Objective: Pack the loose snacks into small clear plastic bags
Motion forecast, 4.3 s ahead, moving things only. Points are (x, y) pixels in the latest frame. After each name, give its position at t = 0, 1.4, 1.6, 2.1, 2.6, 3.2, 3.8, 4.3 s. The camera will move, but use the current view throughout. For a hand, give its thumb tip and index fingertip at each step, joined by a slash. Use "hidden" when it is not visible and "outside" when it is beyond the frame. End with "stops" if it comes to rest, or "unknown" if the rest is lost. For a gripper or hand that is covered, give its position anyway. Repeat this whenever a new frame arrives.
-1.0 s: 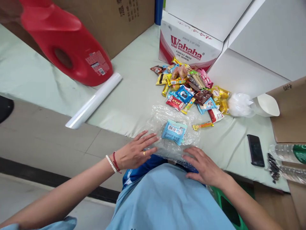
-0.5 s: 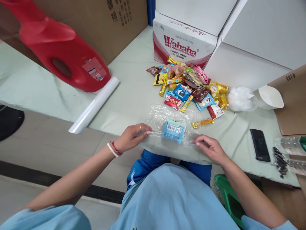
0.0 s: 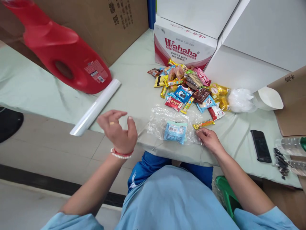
clear plastic bag: (174, 128) (173, 127) (175, 128) (175, 129) (176, 130) (177, 130) (182, 130) (180, 129)
left hand: (132, 119)/(128, 113) (176, 134)/(179, 131) (173, 132)/(170, 133) (160, 125)/(160, 124) (160, 123)/(159, 125) (157, 128)/(159, 126) (176, 135)/(178, 129) (177, 136)/(180, 131)
right hand: (196, 130)/(198, 135) (180, 133)/(176, 134) (179, 135)/(173, 134) (178, 139)/(167, 136) (177, 138)/(168, 135) (177, 137)/(167, 132) (193, 131)/(190, 125) (187, 128)/(188, 131)

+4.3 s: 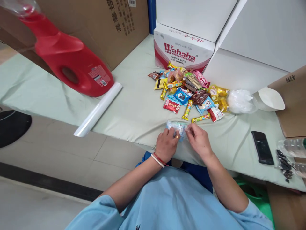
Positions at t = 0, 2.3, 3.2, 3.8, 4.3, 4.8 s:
light blue snack packet: (175, 129) (261, 97) (262, 98) (264, 100) stops
clear plastic bag: (178, 130) (261, 97) (262, 98) (264, 100) stops
clear plastic bag: hidden hidden (250, 97) (180, 131) (188, 127) (185, 129)
left hand: (176, 137)/(180, 132) (166, 133)/(168, 129) (164, 133)/(166, 133) (180, 131)/(176, 133) (178, 130)/(176, 133) (181, 134)/(180, 136)
right hand: (186, 129)/(187, 132) (273, 88)/(269, 93) (253, 94)/(254, 95) (185, 137)/(183, 136) (200, 128)/(202, 128) (188, 132)/(189, 132)

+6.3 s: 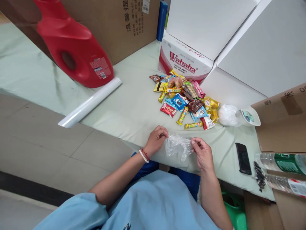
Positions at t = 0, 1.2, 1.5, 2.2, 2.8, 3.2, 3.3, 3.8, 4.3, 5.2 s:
clear plastic bag: (178, 146) (178, 136) (176, 140) (175, 140) (182, 152) (187, 147) (188, 143) (178, 135) (170, 142) (169, 136)
left hand: (165, 136)/(168, 138) (163, 116)/(164, 120) (168, 121)/(169, 124) (158, 127)/(154, 118) (162, 146)/(164, 145) (174, 143)/(174, 145) (172, 135)/(172, 137) (168, 127)/(165, 129) (149, 113)/(144, 108) (160, 139)/(163, 125)
right hand: (192, 141)/(191, 140) (195, 156)/(191, 150) (184, 143)/(190, 129) (193, 138)/(193, 139) (200, 145)/(201, 145) (204, 142)/(207, 140) (212, 142)/(216, 141) (182, 142)/(180, 140) (195, 135)/(195, 135) (183, 145)/(179, 139)

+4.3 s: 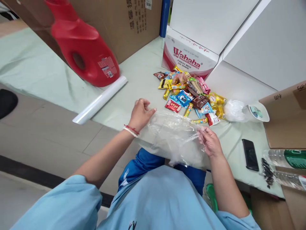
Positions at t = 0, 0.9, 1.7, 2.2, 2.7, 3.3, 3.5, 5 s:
clear plastic bag: (176, 137) (175, 132) (177, 132) (171, 138) (173, 138) (172, 136) (172, 137) (175, 130)
dark brown snack packet: (200, 102) (200, 102) (199, 99) (181, 131) (178, 126) (177, 124) (173, 128) (176, 128)
left hand: (155, 109)/(150, 104) (165, 135)/(169, 121) (165, 135)/(168, 122) (165, 135)/(168, 121) (165, 137)/(167, 119) (166, 139)/(165, 119) (165, 134)/(163, 118) (160, 129)/(160, 132)
right hand: (201, 130)/(201, 130) (188, 140)/(184, 134) (202, 100)/(195, 99) (185, 130)/(176, 121) (178, 134)/(176, 122) (178, 131)/(176, 119) (175, 133)/(171, 122) (193, 124)/(193, 128)

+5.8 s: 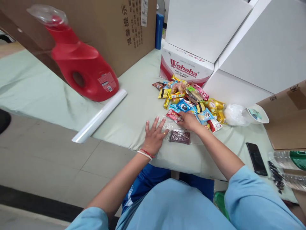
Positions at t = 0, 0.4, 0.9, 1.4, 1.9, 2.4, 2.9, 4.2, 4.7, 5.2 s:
clear plastic bag: (178, 132) (172, 134) (178, 136) (182, 137) (189, 134) (182, 132) (179, 133) (249, 125) (255, 108) (253, 111)
dark brown snack packet: (180, 137) (177, 137) (177, 136) (179, 136) (184, 134) (180, 132) (178, 132) (248, 126) (254, 109) (253, 111)
left hand: (163, 133)/(169, 130) (159, 131)/(162, 126) (160, 130)/(158, 137) (166, 137)/(165, 136) (179, 143)/(184, 137) (180, 142)/(183, 136) (176, 133)/(172, 126) (164, 139)/(164, 137) unknown
right hand: (179, 121)/(178, 116) (182, 136)/(175, 135) (181, 143)/(172, 139) (183, 145)/(176, 142) (196, 133)/(197, 127) (189, 130)/(186, 131) (181, 136)/(178, 128) (255, 126)/(253, 123) (261, 106)/(257, 107) (265, 110)/(262, 109)

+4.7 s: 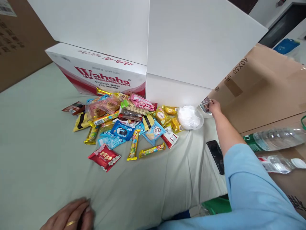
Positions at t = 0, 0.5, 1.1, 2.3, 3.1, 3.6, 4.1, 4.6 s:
clear plastic bag: (206, 105) (205, 108) (206, 114) stops
dark brown snack packet: (206, 105) (205, 108) (206, 114) stops
clear plastic bag: hidden hidden (191, 115) (129, 204) outside outside (128, 227) outside
right hand: (210, 100)/(208, 102) (213, 105)/(212, 104) (190, 114)/(190, 115) (135, 214)/(142, 207) (130, 222)/(137, 215) (151, 193)/(152, 184) (166, 188)/(168, 178) outside/(131, 219)

